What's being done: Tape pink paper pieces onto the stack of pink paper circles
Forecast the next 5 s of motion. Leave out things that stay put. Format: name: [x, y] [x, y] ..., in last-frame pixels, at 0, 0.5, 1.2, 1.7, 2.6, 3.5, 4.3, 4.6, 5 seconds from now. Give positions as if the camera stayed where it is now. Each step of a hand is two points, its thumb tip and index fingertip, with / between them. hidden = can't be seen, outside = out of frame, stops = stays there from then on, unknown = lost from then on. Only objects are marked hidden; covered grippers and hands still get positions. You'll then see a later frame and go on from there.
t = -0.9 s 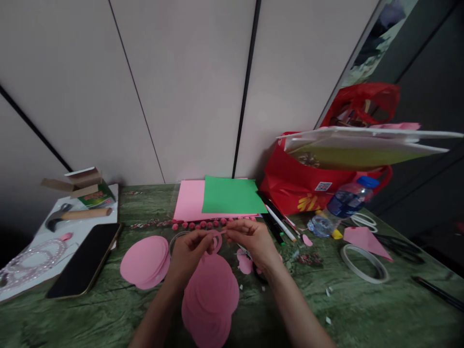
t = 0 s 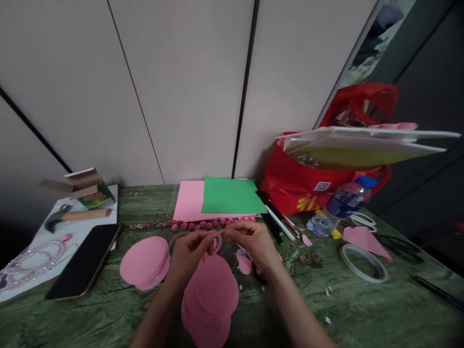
right hand: [225, 232]/[226, 230] [226, 231]/[226, 226] [223, 235]/[226, 233] [223, 233]/[223, 228] [221, 237]/[224, 234] [222, 236]/[221, 230] [236, 224]/[236, 221] [236, 225]/[237, 221] [232, 228]/[235, 225]

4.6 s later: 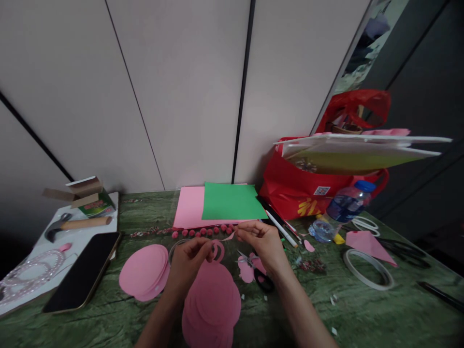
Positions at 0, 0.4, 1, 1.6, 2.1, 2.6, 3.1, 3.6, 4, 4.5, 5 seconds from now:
left hand: [214, 243]/[216, 251] [213, 243]/[216, 252] [214, 244]/[215, 239] [216, 244]/[221, 251] [219, 246]/[223, 253] [216, 244]/[220, 248] [218, 245]/[222, 251] [217, 245]/[218, 252] [218, 245]/[220, 255] stops
right hand: [236, 232]/[237, 228] [233, 235]/[236, 231] [225, 239]/[226, 234] [220, 245]/[221, 239] stops

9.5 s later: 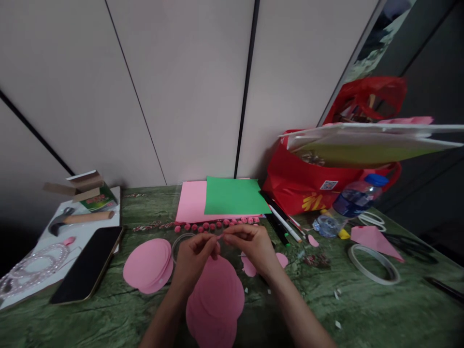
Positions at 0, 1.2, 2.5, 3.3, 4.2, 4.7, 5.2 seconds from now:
pink paper spiral strip: [218, 246] [217, 245] [227, 254] [227, 255] [226, 251] stops

